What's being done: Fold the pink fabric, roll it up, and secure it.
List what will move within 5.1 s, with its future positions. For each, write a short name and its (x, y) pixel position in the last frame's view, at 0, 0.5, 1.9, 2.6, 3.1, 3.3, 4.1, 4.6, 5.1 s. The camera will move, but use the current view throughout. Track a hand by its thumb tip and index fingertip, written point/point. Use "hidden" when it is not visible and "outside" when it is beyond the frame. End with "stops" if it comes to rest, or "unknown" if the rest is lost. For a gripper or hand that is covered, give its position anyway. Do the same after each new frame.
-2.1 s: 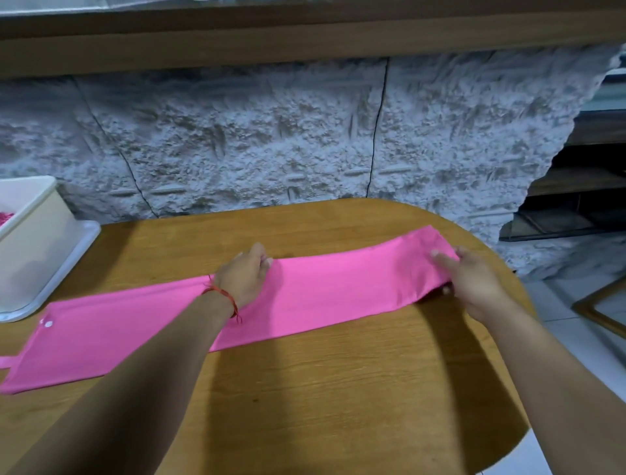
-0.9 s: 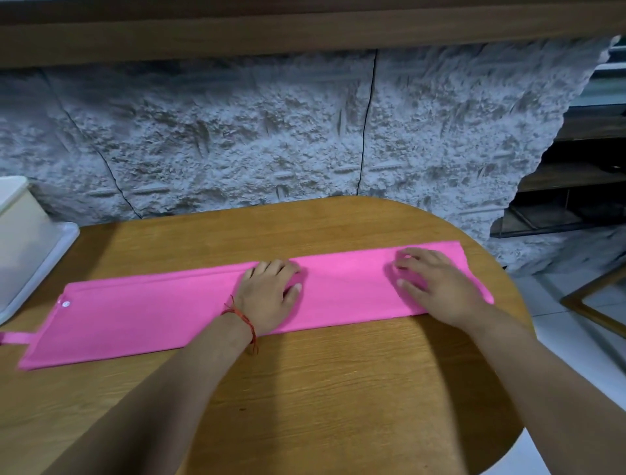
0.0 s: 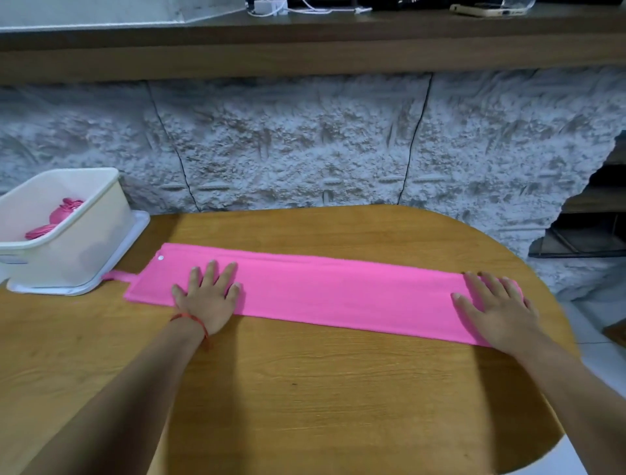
pink fabric: (318, 292) (331, 318) (288, 439) (315, 460) (309, 468) (304, 451) (307, 452) (307, 458) (311, 469)
left hand: (237, 282)/(231, 261) (308, 304)/(299, 288) outside outside outside outside outside outside outside
right hand: (457, 294)/(467, 274) (430, 384)/(456, 343) outside outside outside outside outside outside outside

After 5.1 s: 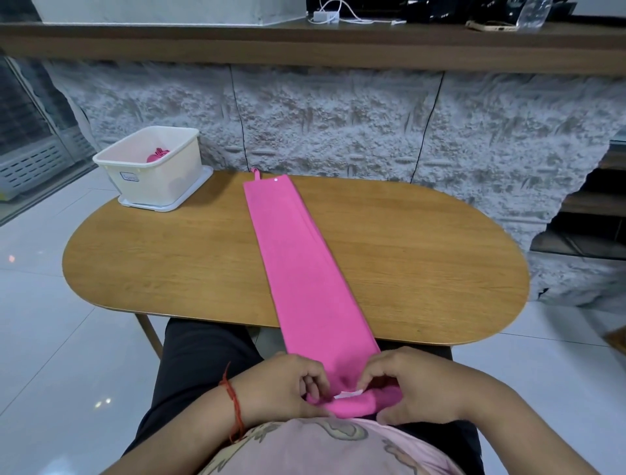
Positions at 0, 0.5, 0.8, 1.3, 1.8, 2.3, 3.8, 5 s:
pink fabric: (311, 289) (308, 286) (310, 286) (308, 291) (310, 290) (309, 291) (303, 278) (299, 275)
left hand: (335, 415)/(331, 395) (339, 414)/(315, 401) (339, 398)/(292, 400) (334, 400)/(311, 396) (326, 392)/(294, 398) (323, 384)/(303, 390) (299, 361)/(302, 355) (296, 353)/(294, 339)
right hand: (378, 417)/(358, 389) (363, 402)/(360, 398) (358, 386)/(369, 396) (365, 391)/(364, 390) (367, 396)/(369, 396) (365, 378)/(370, 375) (344, 365)/(341, 338) (335, 336)/(340, 336)

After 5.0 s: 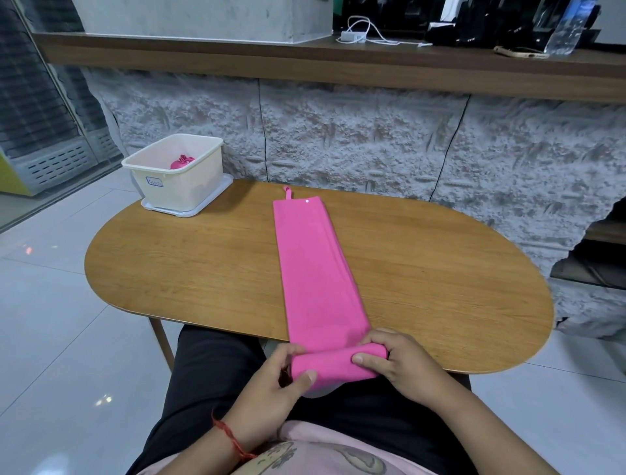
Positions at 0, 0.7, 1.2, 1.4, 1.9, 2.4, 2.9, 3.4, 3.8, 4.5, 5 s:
pink fabric: (319, 291) (318, 289) (317, 285) (316, 284) (313, 251) stops
left hand: (313, 371)/(311, 356) (307, 349)/(308, 352) (307, 332)/(298, 355) (308, 292)/(312, 277) (304, 253)/(307, 239) (323, 295)/(307, 300) (319, 332)/(305, 303) (317, 321)/(308, 309) (301, 325)/(308, 307) (297, 311)/(302, 299) (298, 311)/(297, 306)
right hand: (354, 357)/(358, 356) (355, 323)/(361, 328) (338, 360)/(330, 324) (337, 354)/(329, 323) (322, 308)/(319, 285) (320, 316)/(321, 291) (321, 335)/(318, 297) (323, 337)/(323, 321) (322, 337)/(332, 325) (317, 322)/(313, 308) (309, 319)/(316, 294)

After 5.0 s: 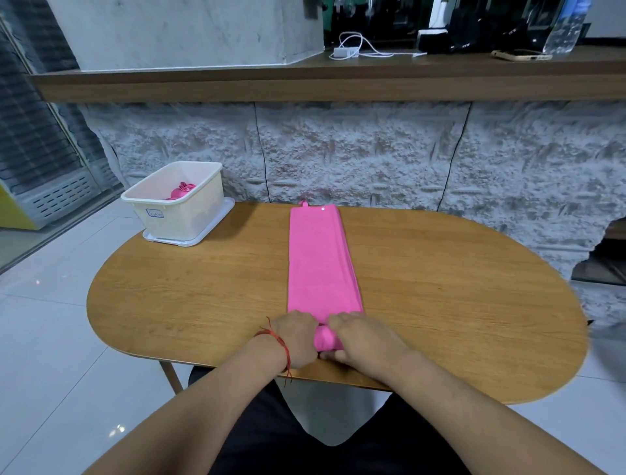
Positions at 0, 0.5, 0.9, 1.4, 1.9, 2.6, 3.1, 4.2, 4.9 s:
left hand: (311, 343)/(310, 337) (313, 345)/(311, 341) (302, 343)/(313, 320) (303, 348)/(307, 330) (316, 332)/(313, 325) (304, 301)/(305, 307) (305, 310)/(311, 311) (307, 291)/(306, 293) (314, 305)/(312, 312)
right hand: (323, 352)/(329, 324) (328, 359)/(336, 349) (340, 347)/(332, 334) (332, 353)/(322, 323) (329, 333)/(330, 317) (331, 297)/(332, 306) (333, 300)/(333, 317) (323, 295)/(328, 304) (327, 298)/(331, 300)

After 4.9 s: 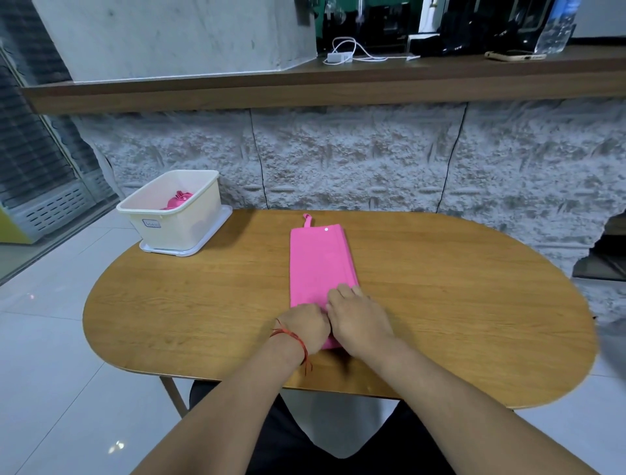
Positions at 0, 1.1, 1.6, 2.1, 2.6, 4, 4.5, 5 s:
pink fabric: (321, 283) (325, 281) (327, 292) (326, 286) (327, 284) (332, 288) (337, 313) (340, 307)
left hand: (317, 312)/(315, 320) (305, 294)/(307, 313) (313, 350)/(299, 321) (309, 310)/(305, 317) (315, 327)/(301, 304) (312, 304)/(308, 301) (310, 328)/(310, 335) (320, 318)/(317, 321)
right hand: (330, 305)/(334, 306) (338, 325)/(336, 304) (341, 330)/(338, 319) (348, 320)/(346, 304) (348, 310)/(346, 303) (343, 315)/(351, 303) (344, 349)/(359, 333) (343, 327)/(360, 317)

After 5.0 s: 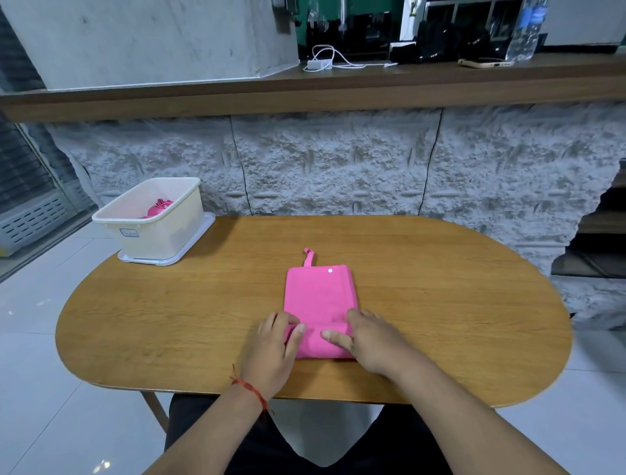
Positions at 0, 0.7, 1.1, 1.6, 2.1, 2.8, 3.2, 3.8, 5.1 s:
pink fabric: (321, 312) (319, 304) (317, 302) (315, 320) (315, 319) (317, 310) (316, 308) (321, 334) (314, 317)
left hand: (300, 325)/(298, 328) (292, 296)/(294, 307) (290, 304)/(301, 304) (293, 324)/(300, 333) (287, 303)/(292, 322) (306, 298)/(298, 313) (297, 289)/(297, 309) (309, 323)/(311, 326) (318, 323)/(310, 302)
right hand: (324, 332)/(342, 321) (333, 312)/(337, 315) (335, 296)/(339, 307) (339, 307)/(343, 325) (330, 315)/(336, 322) (329, 306)/(331, 304) (321, 305)/(329, 302) (330, 313)/(332, 323) (324, 325)/(328, 299)

